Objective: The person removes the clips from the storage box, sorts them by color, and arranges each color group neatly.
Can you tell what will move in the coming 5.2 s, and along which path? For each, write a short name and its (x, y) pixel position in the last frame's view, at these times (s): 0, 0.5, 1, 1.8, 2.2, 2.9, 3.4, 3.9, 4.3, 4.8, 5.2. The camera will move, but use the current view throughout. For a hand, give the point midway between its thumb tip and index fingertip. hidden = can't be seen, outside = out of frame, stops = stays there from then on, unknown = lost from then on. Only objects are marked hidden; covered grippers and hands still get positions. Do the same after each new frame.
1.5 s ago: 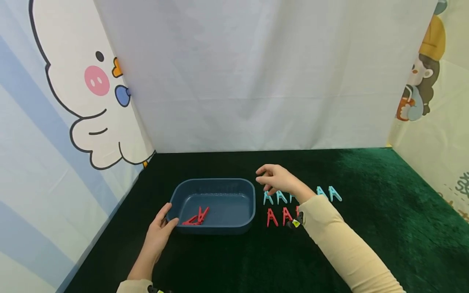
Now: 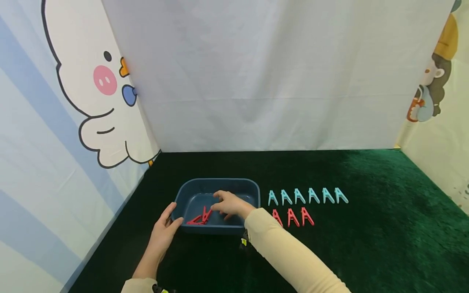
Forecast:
red clothespin: (206, 215) (206, 215) (208, 218) (219, 220) (217, 210) (220, 203) (236, 197) (268, 188) (289, 186) (309, 195) (317, 204)
right hand: (211, 198) (207, 201) (205, 215) (217, 218) (215, 208) (218, 199) (233, 193) (262, 183) (282, 183) (301, 188) (307, 194)

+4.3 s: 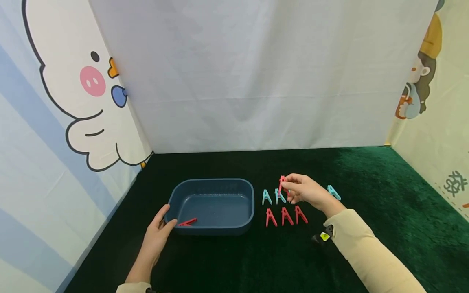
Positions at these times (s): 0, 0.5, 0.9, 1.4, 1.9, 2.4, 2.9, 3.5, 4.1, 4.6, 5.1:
red clothespin: (283, 185) (303, 194) (311, 202) (314, 209) (315, 212) stops
right hand: (276, 182) (295, 187) (301, 193) (303, 200) (302, 203) (303, 200) (286, 182) (235, 182) (215, 195) (199, 206) (188, 214)

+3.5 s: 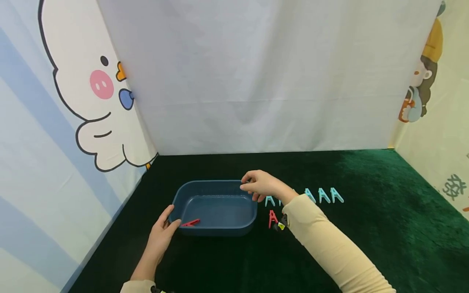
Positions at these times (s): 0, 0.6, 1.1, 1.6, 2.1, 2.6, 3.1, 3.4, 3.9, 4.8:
red clothespin: (191, 223) (191, 223) (191, 223) (191, 223) (192, 224) (201, 221) (217, 216) (224, 206) (243, 198) (270, 195)
right hand: (238, 183) (218, 195) (203, 206) (192, 214) (192, 220) (199, 220) (212, 213) (219, 203) (234, 191) (261, 186)

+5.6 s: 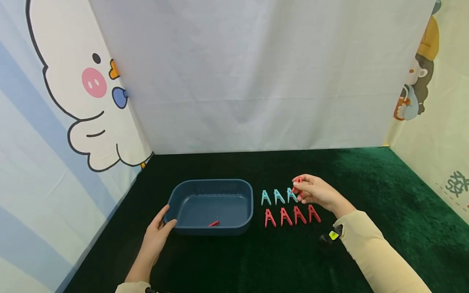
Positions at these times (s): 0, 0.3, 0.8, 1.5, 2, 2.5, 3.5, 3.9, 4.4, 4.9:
red clothespin: (298, 186) (304, 188) (318, 195) (325, 208) (327, 212) stops
right hand: (287, 181) (295, 183) (307, 188) (315, 202) (316, 205) (319, 191) (276, 161) (248, 169) (221, 196) (207, 216)

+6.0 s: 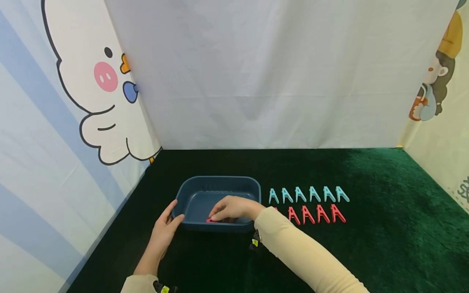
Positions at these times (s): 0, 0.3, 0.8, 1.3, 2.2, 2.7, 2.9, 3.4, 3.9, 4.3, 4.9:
red clothespin: (211, 220) (220, 211) (236, 197) (247, 190) (274, 178) (295, 178) (304, 179) (323, 182) (339, 190) (346, 197) (353, 209)
right hand: (210, 214) (215, 204) (230, 192) (242, 185) (270, 174) (289, 173) (297, 174) (315, 177) (330, 182) (337, 189) (341, 199)

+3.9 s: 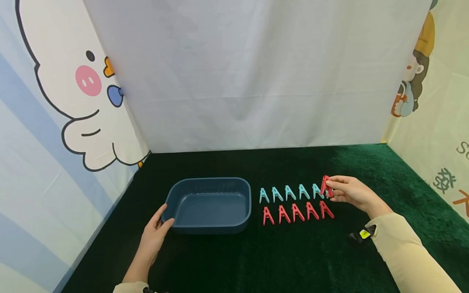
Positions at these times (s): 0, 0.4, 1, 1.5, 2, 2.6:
red clothespin: (326, 186) (333, 193) (340, 204) (340, 207) stops
right hand: (317, 179) (324, 186) (328, 196) (328, 200) stops

